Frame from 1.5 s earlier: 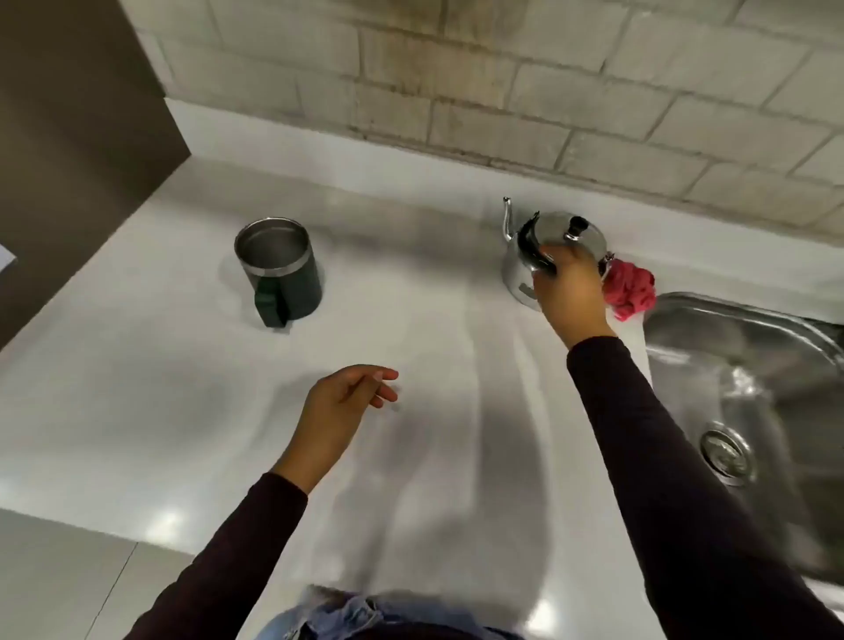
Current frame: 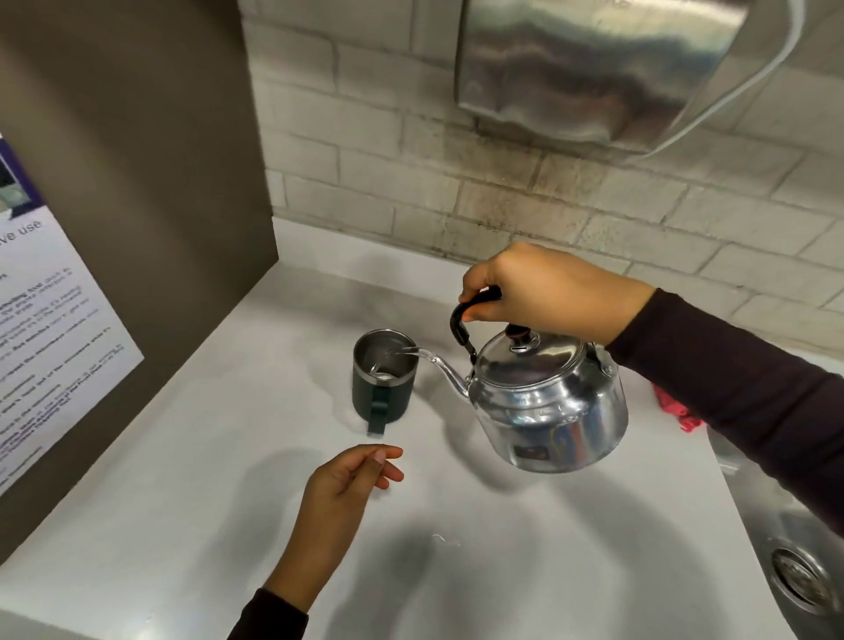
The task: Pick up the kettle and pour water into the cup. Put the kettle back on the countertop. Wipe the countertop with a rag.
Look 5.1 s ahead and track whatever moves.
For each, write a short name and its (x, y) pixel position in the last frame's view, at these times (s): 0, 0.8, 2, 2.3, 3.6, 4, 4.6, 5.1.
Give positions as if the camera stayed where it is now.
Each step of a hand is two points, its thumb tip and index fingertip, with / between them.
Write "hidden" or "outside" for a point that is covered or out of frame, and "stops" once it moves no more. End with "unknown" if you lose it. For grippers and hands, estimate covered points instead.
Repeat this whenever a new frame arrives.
silver kettle with black handle: (547, 400) (547, 392) (553, 391) (555, 389) (628, 393) (625, 367) stops
left hand: (377, 452)/(402, 455) (365, 441)/(390, 443) (370, 433)/(393, 435) (371, 430)/(394, 434) (543, 437)/(568, 444) (547, 427)/(571, 433) (558, 442)/(586, 450) (550, 451)/(576, 458)
right hand: (462, 313)/(462, 305) (442, 309)/(449, 301) (437, 311)/(443, 299) (438, 308)/(444, 296) (642, 325)/(655, 333) (637, 324)/(646, 323) (645, 377)/(636, 354) (684, 436)/(676, 434)

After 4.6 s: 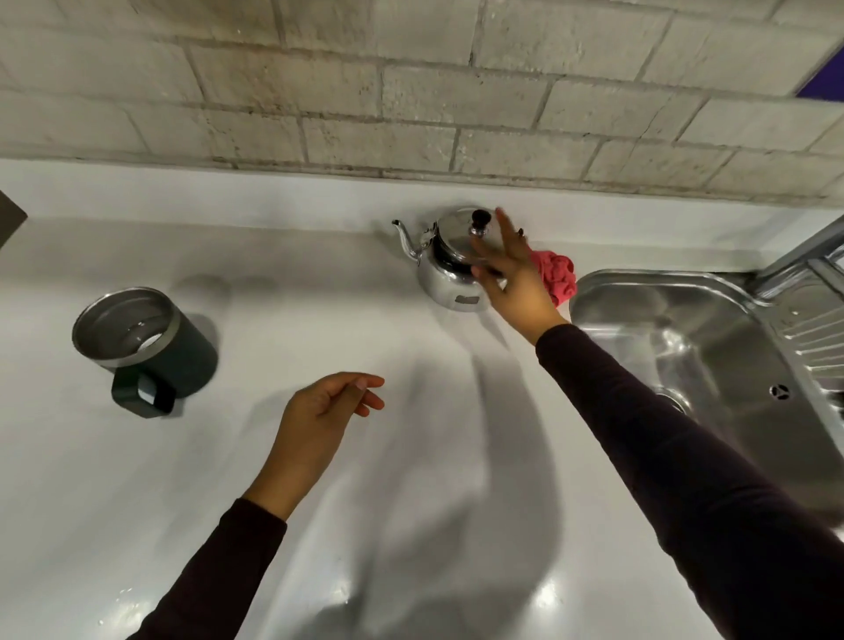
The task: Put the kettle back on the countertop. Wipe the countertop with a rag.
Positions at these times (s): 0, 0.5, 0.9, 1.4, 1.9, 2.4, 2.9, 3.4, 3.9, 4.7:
dark green metal mug: (146, 348) (146, 348) (146, 348) (146, 348) (135, 340) (21, 347) outside (13, 376) (130, 366) (130, 369)
pink-red rag: (554, 276) (540, 287) (440, 377) (279, 420) (300, 333) (212, 386) (158, 329) (207, 454) (255, 460) (315, 444)
left hand: (358, 380)/(385, 383) (347, 393)/(373, 395) (242, 414)/(273, 414) (87, 415)/(85, 410) (117, 367)/(114, 397) (0, 381)/outside outside outside (115, 400)/(106, 435) (111, 435)/(119, 468)
right hand: (482, 270)/(471, 246) (542, 321)/(536, 321) (432, 427)/(431, 432) (264, 433)/(285, 386) (261, 336)/(274, 307) (190, 435)/(175, 393) (132, 338)/(127, 336) (178, 512)/(165, 474) (210, 507)/(212, 459) (292, 480)/(278, 445)

